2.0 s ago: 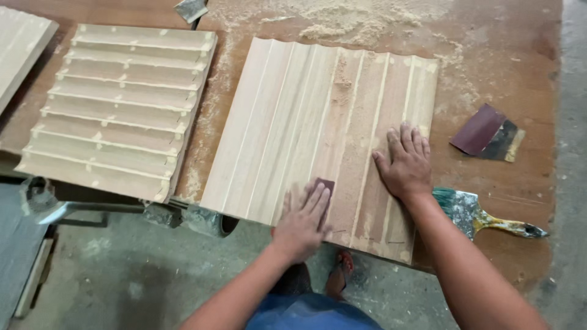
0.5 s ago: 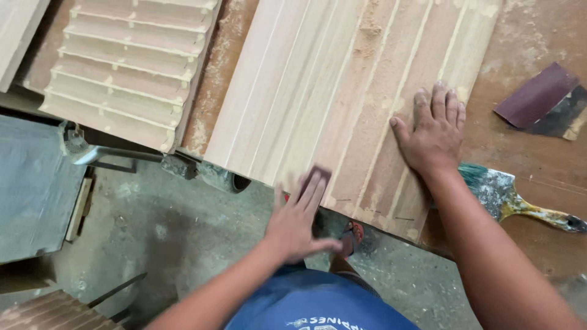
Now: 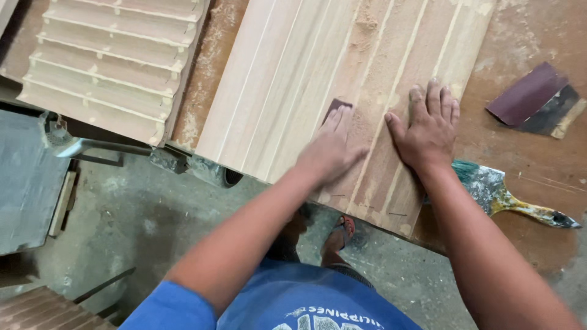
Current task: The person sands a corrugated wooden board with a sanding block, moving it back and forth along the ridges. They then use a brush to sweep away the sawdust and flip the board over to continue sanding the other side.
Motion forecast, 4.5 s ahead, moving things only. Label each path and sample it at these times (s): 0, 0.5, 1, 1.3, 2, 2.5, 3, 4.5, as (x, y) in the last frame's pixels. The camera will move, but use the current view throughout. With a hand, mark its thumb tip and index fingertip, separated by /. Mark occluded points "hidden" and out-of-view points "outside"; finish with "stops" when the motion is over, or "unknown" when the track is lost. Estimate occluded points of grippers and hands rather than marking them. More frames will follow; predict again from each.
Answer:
folded maroon sandpaper piece: (336, 113) (335, 127) (339, 102) (306, 178) (326, 122) (314, 186) (328, 149) (331, 134)
left hand: (373, 154)/(349, 112) (386, 177)/(348, 118) (373, 136)/(352, 96) (340, 244)/(313, 181) (363, 168)/(347, 117) (338, 237)/(315, 170) (352, 196)/(328, 134) (377, 178)/(346, 121)

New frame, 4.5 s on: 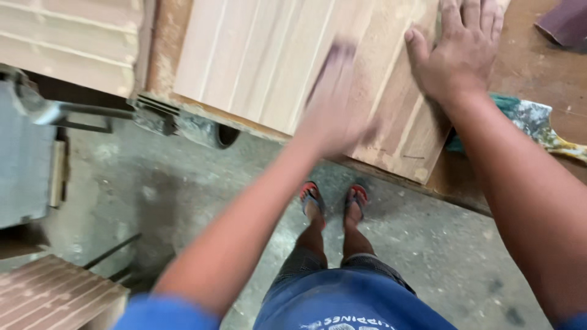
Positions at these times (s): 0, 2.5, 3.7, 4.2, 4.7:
folded maroon sandpaper piece: (332, 64) (325, 73) (315, 101) outside (339, 28)
left hand: (390, 117)/(350, 47) (364, 128)/(339, 60) (355, 159)/(325, 102) (387, 72)/outside (385, 99)/(349, 24)
right hand: (410, 31)/outside (413, 27)/(456, 6) (411, 20)/outside (410, 28)/outside (412, 23)/outside

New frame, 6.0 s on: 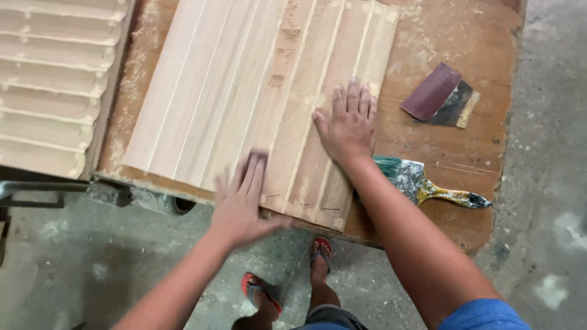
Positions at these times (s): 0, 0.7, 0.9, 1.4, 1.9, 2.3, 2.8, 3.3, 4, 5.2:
folded maroon sandpaper piece: (256, 167) (218, 253) (204, 238) (176, 227) (225, 195) (242, 185) (244, 168) (237, 172) (228, 186) (240, 184)
left hand: (297, 228)/(265, 160) (230, 258)/(240, 253) (217, 241)/(219, 231) (173, 219)/(189, 203) (190, 147)/(190, 108) (213, 121)/(215, 93) (211, 121)/(214, 94) (216, 123)/(216, 93) (222, 136)/(210, 89) (227, 138)/(212, 90)
right hand: (313, 115)/(337, 90) (246, 254)/(252, 253) (221, 251)/(230, 252) (169, 243)/(173, 249) (213, 201)/(227, 180) (209, 204)/(247, 176) (207, 183)/(252, 157) (195, 193)/(243, 167) (180, 208)/(236, 181) (188, 208)/(244, 178)

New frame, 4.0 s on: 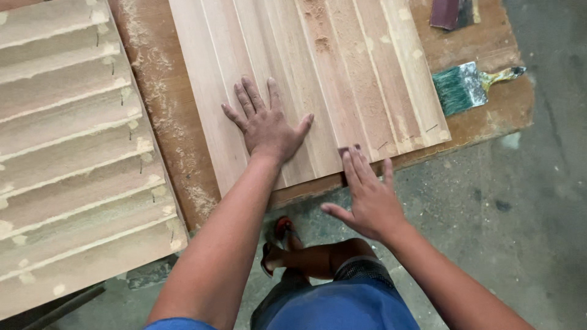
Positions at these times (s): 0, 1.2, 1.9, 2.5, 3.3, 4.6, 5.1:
folded maroon sandpaper piece: (348, 161) (352, 155) (350, 136) (354, 163) (355, 171) (343, 131) (353, 153)
right hand: (316, 207)/(343, 156) (318, 205)/(346, 151) (334, 192)/(347, 124) (328, 218)/(352, 150) (332, 231)/(351, 155) (324, 192)/(336, 116) (310, 198)/(337, 137)

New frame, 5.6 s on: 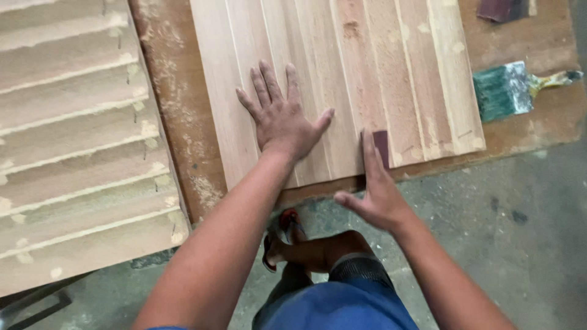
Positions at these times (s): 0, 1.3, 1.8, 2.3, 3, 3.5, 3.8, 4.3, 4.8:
folded maroon sandpaper piece: (378, 151) (351, 88) (356, 117) (364, 162) (355, 62) (375, 161) (374, 158) (368, 131) (369, 136)
right hand: (332, 198)/(366, 128) (329, 103)/(362, 53) (334, 143)/(362, 90) (354, 191)/(367, 136) (314, 77)/(340, 36) (346, 232)/(371, 160) (347, 237)/(371, 158) (342, 210)/(367, 131) (350, 218)/(367, 138)

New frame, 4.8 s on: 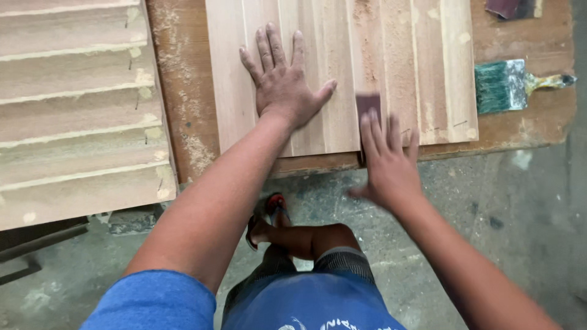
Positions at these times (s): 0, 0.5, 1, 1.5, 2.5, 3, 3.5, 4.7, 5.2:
folded maroon sandpaper piece: (368, 116) (377, 144) (369, 109) (368, 107) (365, 69) (371, 108) (373, 108) (368, 90) (367, 132)
right hand: (340, 197)/(365, 117) (363, 220)/(372, 144) (345, 185)/(365, 110) (355, 152)/(367, 87) (332, 100)/(354, 59) (335, 188)/(365, 110) (344, 191)/(367, 111) (341, 181)/(359, 97) (345, 219)/(358, 133)

